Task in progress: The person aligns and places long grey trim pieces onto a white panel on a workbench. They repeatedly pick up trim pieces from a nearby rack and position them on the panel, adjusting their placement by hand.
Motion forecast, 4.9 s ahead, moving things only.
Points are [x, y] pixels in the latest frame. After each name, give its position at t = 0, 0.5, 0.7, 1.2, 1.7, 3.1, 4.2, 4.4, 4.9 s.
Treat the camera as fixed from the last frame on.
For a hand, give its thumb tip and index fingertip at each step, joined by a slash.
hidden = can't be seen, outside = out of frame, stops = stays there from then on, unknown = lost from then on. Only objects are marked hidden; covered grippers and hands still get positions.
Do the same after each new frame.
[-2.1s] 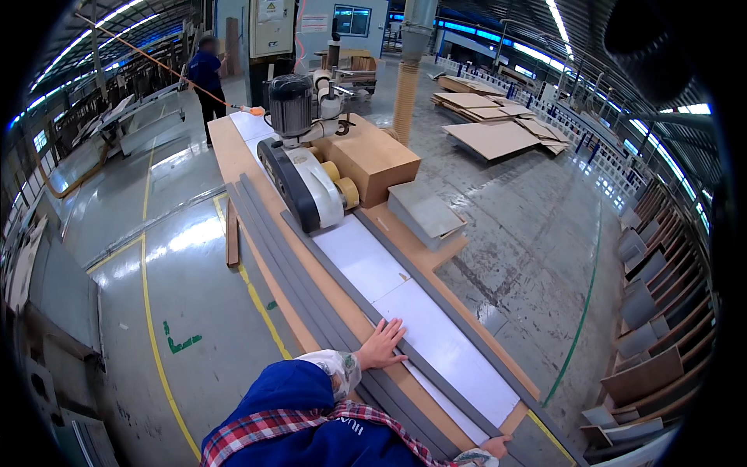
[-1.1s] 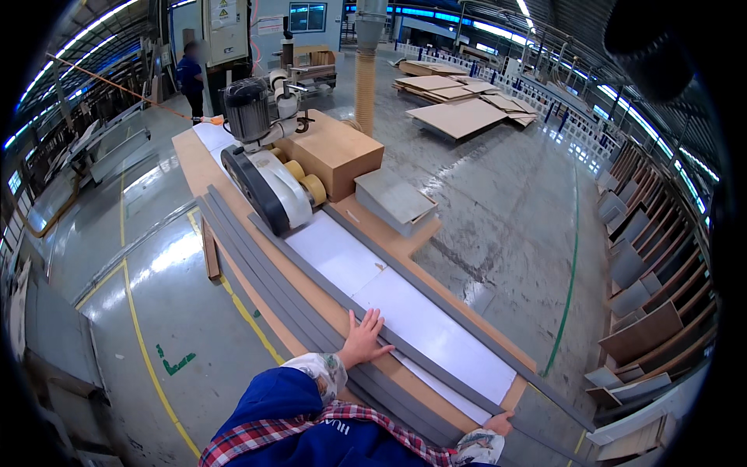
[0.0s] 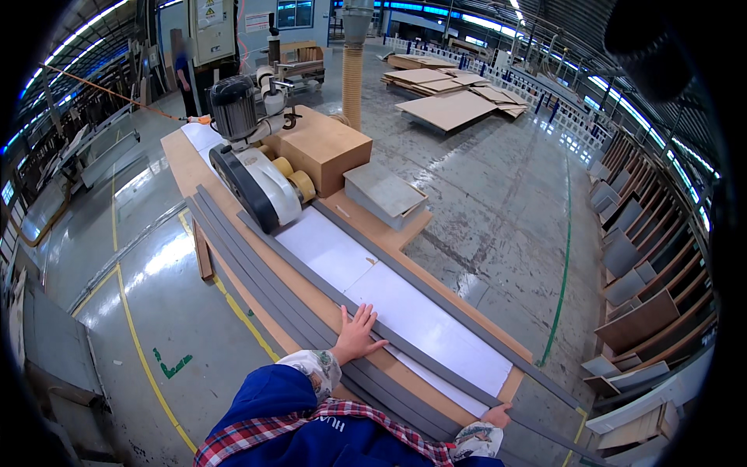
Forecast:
long grey trim strip: [397, 341] [399, 342] [398, 343] [402, 342] [402, 336] [381, 323] [385, 347] [401, 355] [403, 343]

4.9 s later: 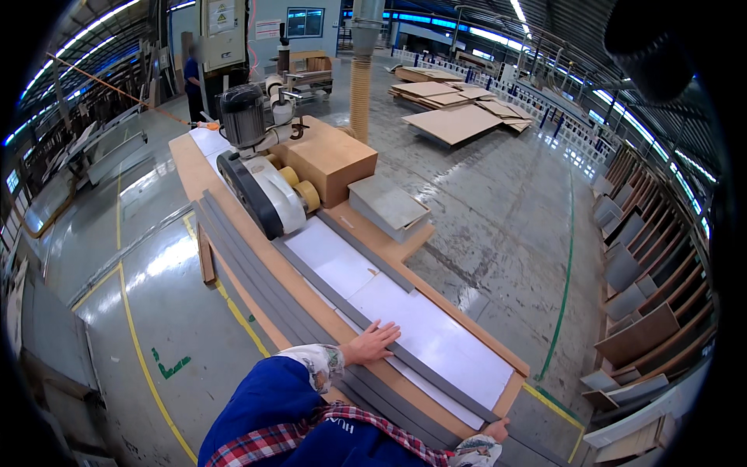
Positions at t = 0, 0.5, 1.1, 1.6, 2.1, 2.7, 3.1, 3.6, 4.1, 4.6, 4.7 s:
long grey trim strip: [403, 354] [403, 353] [410, 358] [430, 363] [435, 350] [422, 335] [410, 321] [412, 317] [446, 324] stops
long grey trim strip: [373, 382] [373, 382] [373, 382] [373, 382] [373, 382] [373, 382] [373, 382] [373, 382] [373, 382] [480, 395] [481, 400]
left hand: [391, 357]/[399, 336] [388, 345]/[385, 317] [407, 350]/[405, 328] [442, 349]/[438, 326] [439, 327]/[433, 305] [415, 302]/[408, 280] [400, 289]/[394, 268] [398, 283]/[390, 263] [397, 306]/[391, 287] [371, 385]/[380, 365] [368, 382]/[378, 361]
right hand: [510, 418]/[496, 431] [510, 419]/[496, 433] [528, 435]/[521, 433] [543, 436]/[538, 436] [547, 417]/[542, 416] [534, 395]/[529, 393] [521, 385]/[514, 386] [502, 369]/[497, 373] [430, 394]/[434, 393] [401, 407]/[412, 401] [401, 405]/[411, 400]

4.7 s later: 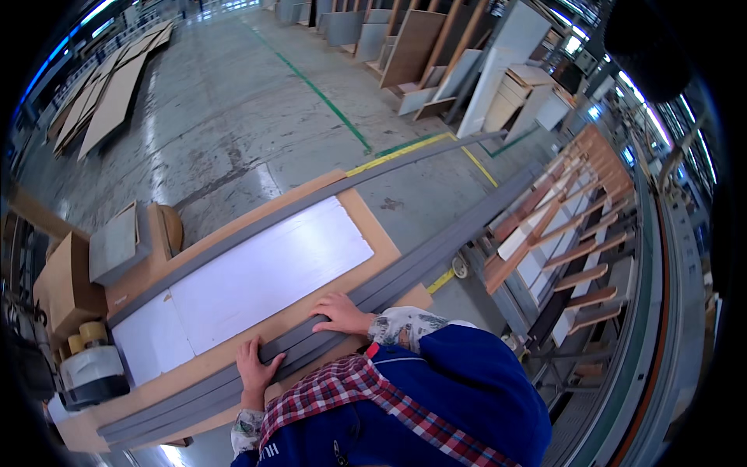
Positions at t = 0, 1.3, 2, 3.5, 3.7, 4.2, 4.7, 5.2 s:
long grey trim strip: [321, 320] [329, 282] [316, 301] [299, 301] [304, 298] [310, 294] [328, 281] [332, 283]
left hand: [282, 357]/[261, 340] [262, 340]/[250, 326] [241, 365]/[233, 363] [245, 346]/[226, 340] [245, 345]/[227, 339] [240, 350]/[225, 344] [235, 345]/[219, 338] unknown
right hand: [316, 331]/[314, 316] [308, 314]/[304, 296] [335, 293]/[334, 282] [328, 268]/[334, 268] stops

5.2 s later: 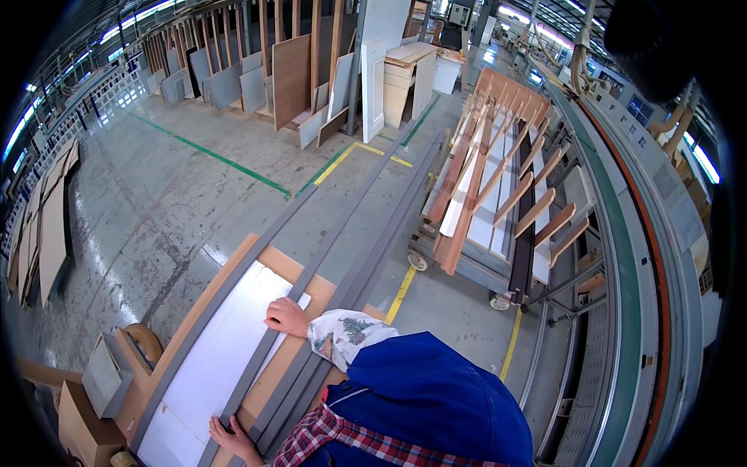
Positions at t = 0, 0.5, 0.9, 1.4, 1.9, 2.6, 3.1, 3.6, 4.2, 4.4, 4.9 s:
long grey trim strip: [274, 332] [273, 333] [274, 336] [276, 334] [280, 331] [276, 325] [280, 318] [268, 359] [247, 376] [242, 367] [239, 345]
right hand: [267, 322]/[272, 320] [267, 322]/[273, 320] [267, 323]/[273, 321] [269, 323]/[275, 321] [275, 324]/[280, 321] [278, 304]/[297, 280] [294, 286]/[320, 266] [316, 265]/[339, 248] [335, 220]/[341, 225] [343, 215]/[344, 221] [348, 210]/[345, 215]

